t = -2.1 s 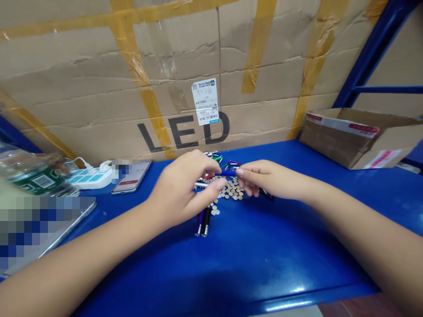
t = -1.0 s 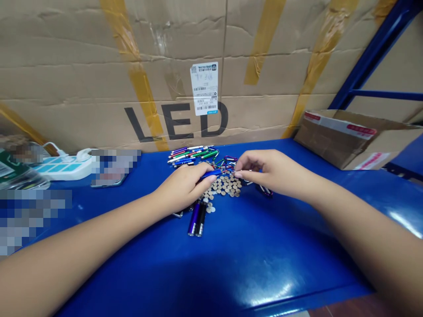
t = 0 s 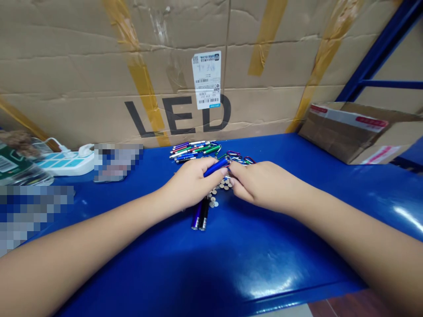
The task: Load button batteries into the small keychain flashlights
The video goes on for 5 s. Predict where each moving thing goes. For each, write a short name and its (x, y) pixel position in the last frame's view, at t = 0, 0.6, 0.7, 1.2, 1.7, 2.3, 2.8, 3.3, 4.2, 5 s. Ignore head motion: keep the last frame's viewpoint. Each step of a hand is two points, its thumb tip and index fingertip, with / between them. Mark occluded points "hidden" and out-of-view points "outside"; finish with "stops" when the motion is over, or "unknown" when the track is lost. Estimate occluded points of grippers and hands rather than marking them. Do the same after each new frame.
purple keychain flashlight: hidden hidden hidden (179, 190) (179, 190) (184, 190) (205, 195) (219, 194) stops
left hand: (228, 169)/(222, 179) (224, 176)/(212, 175) (224, 175)/(212, 174) (209, 148)/(202, 154) (195, 142)/(193, 142) (185, 189)/(188, 190) (212, 194)/(214, 189) (223, 196)/(224, 191) stops
right hand: (231, 180)/(233, 179) (233, 171)/(242, 183) (233, 170)/(241, 182) (237, 157)/(241, 166) (247, 154)/(245, 160) (236, 187)/(235, 188) (242, 191)/(239, 192) (234, 174)/(231, 175) (240, 192)/(237, 193) (232, 188)/(226, 185)

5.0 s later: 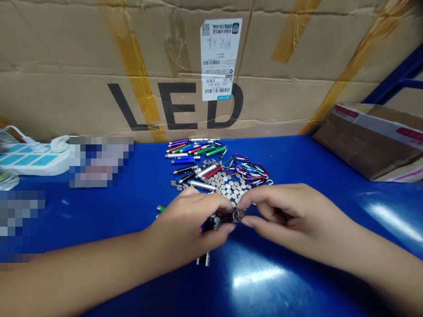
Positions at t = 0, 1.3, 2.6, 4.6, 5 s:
purple keychain flashlight: (227, 216) (228, 217) (208, 183) (218, 192) (222, 195)
left hand: (229, 221)/(231, 216) (229, 222)/(233, 219) (213, 190)/(216, 181) (218, 197)/(226, 186) (222, 201)/(229, 190)
right hand: (246, 219)/(238, 213) (243, 225)/(229, 209) (232, 195)/(228, 197) (262, 244)/(265, 257) (241, 198)/(245, 203)

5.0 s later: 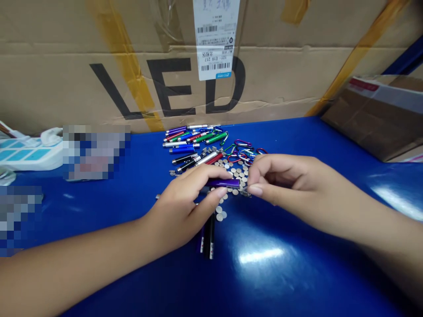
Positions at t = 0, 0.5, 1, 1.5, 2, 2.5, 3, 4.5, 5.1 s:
purple keychain flashlight: (223, 183) (220, 181) (218, 178) (217, 177) (217, 177) (215, 176) (211, 175) (219, 182) (219, 189)
silver flashlight end cap: (246, 194) (246, 194) hidden hidden hidden hidden hidden (243, 180) (241, 193)
left hand: (224, 189)/(231, 177) (221, 185)/(228, 174) (218, 183)/(226, 171) (219, 182)/(227, 170) (219, 182)/(228, 169) (220, 182)/(227, 169) (218, 178)/(223, 166) (226, 187)/(232, 175) (229, 195)/(237, 185)
right hand: (244, 185)/(249, 190) (250, 176)/(251, 176) (235, 205)/(232, 205) (238, 200)/(238, 208) (238, 200)/(240, 207) (247, 175)/(247, 179) (243, 164)/(241, 170) (243, 182)/(237, 182) (243, 201)/(250, 191)

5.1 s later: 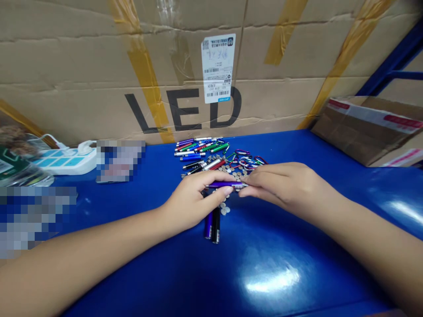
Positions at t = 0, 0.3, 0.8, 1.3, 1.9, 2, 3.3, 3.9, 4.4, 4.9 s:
purple keychain flashlight: (223, 185) (226, 187) (237, 187) (226, 181) (215, 175) (215, 176) (205, 168) (206, 169) stops
silver flashlight end cap: (241, 186) (244, 188) hidden hidden (234, 174) (232, 175) (219, 162) (221, 165) stops
left hand: (231, 188)/(238, 181) (232, 192)/(237, 185) (227, 194)/(239, 189) (227, 185)/(234, 178) (225, 177)/(228, 170) (227, 179)/(229, 172) (217, 165)/(220, 158) (218, 169)/(222, 159) (219, 170)/(224, 161) (219, 171)/(225, 162)
right hand: (243, 192)/(249, 187) (241, 196)/(251, 199) (233, 172)/(255, 202) (235, 176)/(246, 199) (240, 176)/(244, 181) (238, 176)/(244, 188) (254, 170)/(252, 172) (258, 169)/(256, 165) (258, 168)/(253, 162) (262, 161)/(260, 163)

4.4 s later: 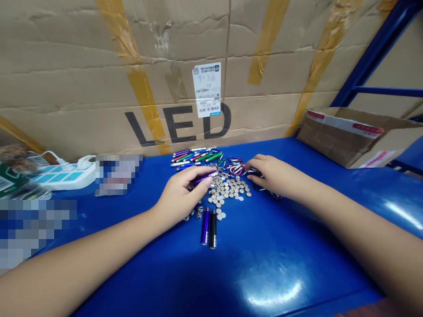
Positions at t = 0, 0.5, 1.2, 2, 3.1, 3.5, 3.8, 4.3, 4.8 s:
purple keychain flashlight: (202, 179) (202, 178) (207, 185) (216, 187) (182, 154) hidden hidden hidden hidden
blue flashlight barrel: (187, 167) (187, 167) (187, 167) (187, 167) hidden hidden hidden (184, 166) (198, 164)
left hand: (212, 178)/(217, 169) (212, 179)/(218, 170) (218, 185)/(211, 197) (219, 191)/(218, 187) (191, 152)/(191, 153) (195, 162)/(195, 159) (186, 165)/(186, 165) (187, 172)/(186, 171) (203, 167)/(200, 162)
right hand: (250, 175)/(245, 170) (252, 168)/(251, 170) (223, 194)/(221, 190) (230, 182)/(234, 188) (240, 165)/(243, 174) (236, 178)/(232, 181) (239, 181)/(233, 179) (244, 196)/(241, 197) (238, 190)/(235, 190)

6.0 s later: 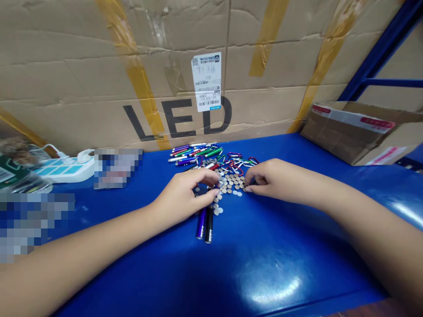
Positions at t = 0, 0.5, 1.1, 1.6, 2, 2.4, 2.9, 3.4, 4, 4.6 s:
blue flashlight barrel: (211, 185) (218, 190) (219, 191) (214, 187) (215, 189) (215, 188) (216, 190) (216, 190) (215, 188) (213, 185)
right hand: (251, 188)/(247, 190) (246, 193)/(246, 196) (235, 185)/(231, 181) (241, 185)/(239, 184) (244, 191)/(238, 196) (241, 193)/(238, 198) (239, 192)/(238, 196) (234, 179)/(234, 181) (236, 184)/(223, 184) (236, 191)/(234, 191)

